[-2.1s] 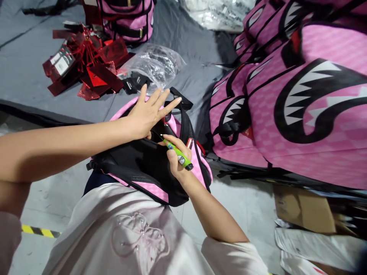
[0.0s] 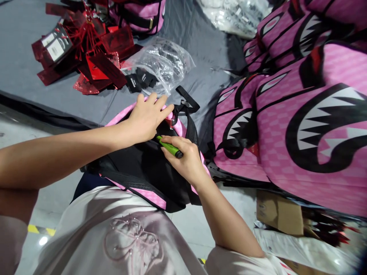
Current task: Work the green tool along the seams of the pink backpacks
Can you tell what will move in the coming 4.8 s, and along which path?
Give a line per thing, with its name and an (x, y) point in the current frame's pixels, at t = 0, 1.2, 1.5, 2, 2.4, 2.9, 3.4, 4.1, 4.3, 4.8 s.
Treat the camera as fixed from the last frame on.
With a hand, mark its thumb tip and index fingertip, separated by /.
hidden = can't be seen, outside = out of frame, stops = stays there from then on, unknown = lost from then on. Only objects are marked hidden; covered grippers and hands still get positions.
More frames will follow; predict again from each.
green pen-shaped tool: (170, 147) (168, 154) (160, 149) (156, 146) (157, 145) (155, 149) (146, 140) (146, 139) (145, 138) (148, 141)
pink shark backpack with black back: (148, 157) (164, 168) (168, 171) (168, 171) (168, 171) (169, 172) (168, 167) (165, 163) stops
left hand: (158, 128)/(174, 106) (137, 126)/(168, 104) (135, 127)/(165, 103) (133, 127)/(166, 103) (132, 124)/(164, 102) (127, 120)/(159, 95) (128, 120)/(155, 95) stops
right hand: (165, 149)/(160, 144) (160, 154)/(158, 150) (154, 150)/(151, 145) (150, 146)/(149, 139) (151, 146)/(150, 140) (148, 149)/(146, 142) (142, 141)/(137, 133) (141, 140)/(134, 132) (140, 140)/(135, 132) (144, 141)/(136, 134)

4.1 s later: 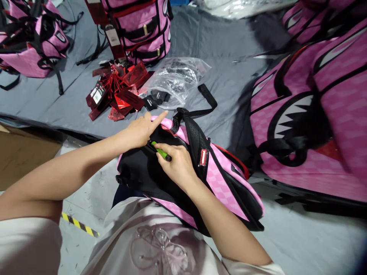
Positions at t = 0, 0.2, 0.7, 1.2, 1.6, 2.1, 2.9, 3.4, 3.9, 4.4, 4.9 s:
green pen-shaped tool: (161, 151) (161, 150) (163, 153) (160, 149) (158, 149) (159, 150) hidden hidden hidden (211, 105) (212, 150)
pink shark backpack with black back: (185, 174) (184, 174) (183, 176) (180, 175) (177, 173) (176, 174) (167, 173) (172, 166) (175, 170) (173, 173) (164, 191)
small black and pink card: hidden hidden hidden hidden hidden hidden hidden (184, 112) (193, 116) (209, 102) (163, 147)
left hand: (147, 135)/(165, 112) (146, 135)/(165, 112) (147, 135)/(165, 113) (146, 133)/(164, 113) (146, 134)/(164, 113) (146, 133)/(164, 114) (135, 137)/(158, 117) (135, 137)/(157, 124) (134, 138)/(151, 125) (137, 137)/(153, 118) (164, 146)/(160, 142)
right hand: (156, 152)/(150, 146) (156, 153)/(150, 146) (159, 154)/(151, 148) (156, 152)/(152, 145) (157, 153)/(150, 147) (156, 152)/(150, 145) (183, 109)/(178, 109) (182, 125)/(178, 120) (192, 123)/(195, 111) (208, 105)/(200, 105) (189, 141)/(176, 129)

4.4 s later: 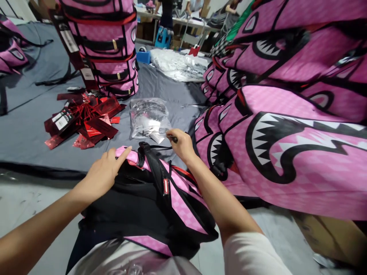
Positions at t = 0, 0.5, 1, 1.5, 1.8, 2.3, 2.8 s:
green pen-shaped tool: (173, 138) (177, 182) (144, 180) (160, 182) (156, 176) hidden hidden
pink shark backpack with black back: (148, 202) (142, 226) (141, 215) stops
small black and pink card: (171, 136) (141, 181) (131, 176) hidden hidden hidden hidden
left hand: (111, 168)/(127, 149) (141, 180)/(137, 175) (112, 186)/(95, 162) (114, 184)/(102, 166) (114, 183)/(103, 166) (109, 185)/(105, 168) (108, 183)/(103, 167)
right hand: (170, 138)/(165, 138) (161, 175)/(151, 165) (144, 177)/(135, 175) (135, 179)/(131, 179) (131, 180)/(130, 183) (113, 181)/(108, 177) (122, 181)/(113, 183)

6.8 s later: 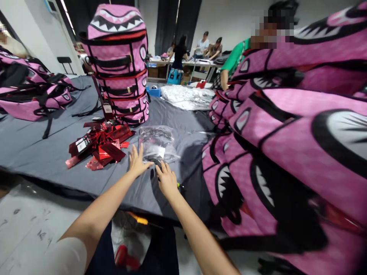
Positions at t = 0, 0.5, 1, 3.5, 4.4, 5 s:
green pen-shaped tool: (179, 186) (183, 155) (178, 159) hidden (145, 219) (144, 208)
pink shark backpack with black back: (116, 42) (116, 42) (116, 42) (129, 177) (121, 183) (107, 176)
clear plastic bag of cards: (158, 144) (172, 132) (170, 132) (165, 134) stops
small pile of black cards: (156, 161) (168, 142) stops
bunch of red hang tags: (100, 144) (100, 144) (101, 141) (68, 133) stops
left hand: (151, 162)/(141, 145) (163, 143)/(167, 134) (121, 149)/(120, 143) outside (149, 192)/(144, 180) (121, 185)/(128, 171)
right hand: (163, 177)/(156, 166) (170, 147)/(169, 141) (167, 151)/(167, 144) (83, 224)/(72, 206) (168, 219)/(145, 202) (137, 200)/(137, 198)

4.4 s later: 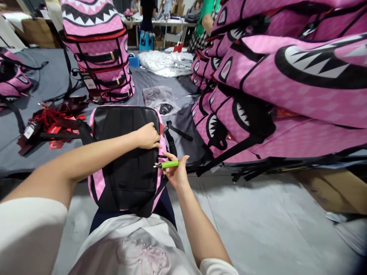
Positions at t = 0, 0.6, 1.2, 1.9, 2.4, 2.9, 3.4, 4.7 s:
green pen-shaped tool: (168, 164) (166, 157) (158, 154) (160, 156) (158, 155) (158, 157) (156, 157) (161, 171)
pink shark backpack with black back: (127, 159) (114, 156) (114, 149) (111, 144) (111, 141) (114, 137) (113, 137) (118, 155)
left hand: (163, 149)/(155, 143) (136, 151)/(139, 138) (140, 154)/(139, 153) (140, 151)/(139, 153) (139, 153)/(142, 157) (141, 153)/(141, 157) (141, 154)/(141, 157) (136, 156)/(132, 148)
right hand: (188, 155)/(162, 156) (159, 152)/(157, 153) (147, 149)/(147, 154) (148, 151)/(148, 155) (146, 150)/(147, 154) (147, 151)/(148, 155) (146, 151)/(147, 155) (150, 163)/(149, 154)

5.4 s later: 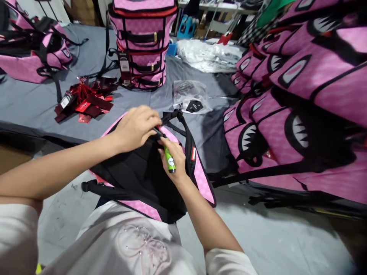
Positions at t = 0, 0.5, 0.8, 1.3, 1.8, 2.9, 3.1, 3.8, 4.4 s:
green pen-shaped tool: (169, 158) (170, 159) (173, 153) (172, 145) (168, 118) (163, 139) (159, 140) (154, 140) (154, 140)
pink shark backpack with black back: (152, 168) (148, 160) (150, 159) (149, 157) (149, 159) (150, 160) (149, 160) (148, 161) (146, 162)
left hand: (155, 133)/(160, 126) (153, 143)/(171, 115) (154, 140)/(171, 117) (155, 137)/(170, 116) (156, 134)/(162, 108) (147, 134)/(157, 116) stops
right hand: (162, 148)/(159, 138) (159, 157)/(157, 148) (164, 148)/(165, 143) (161, 144)/(159, 142) (155, 139)/(161, 120) (159, 141)/(156, 139) (158, 143)/(151, 140) (161, 144)/(151, 142) (161, 146)/(151, 143)

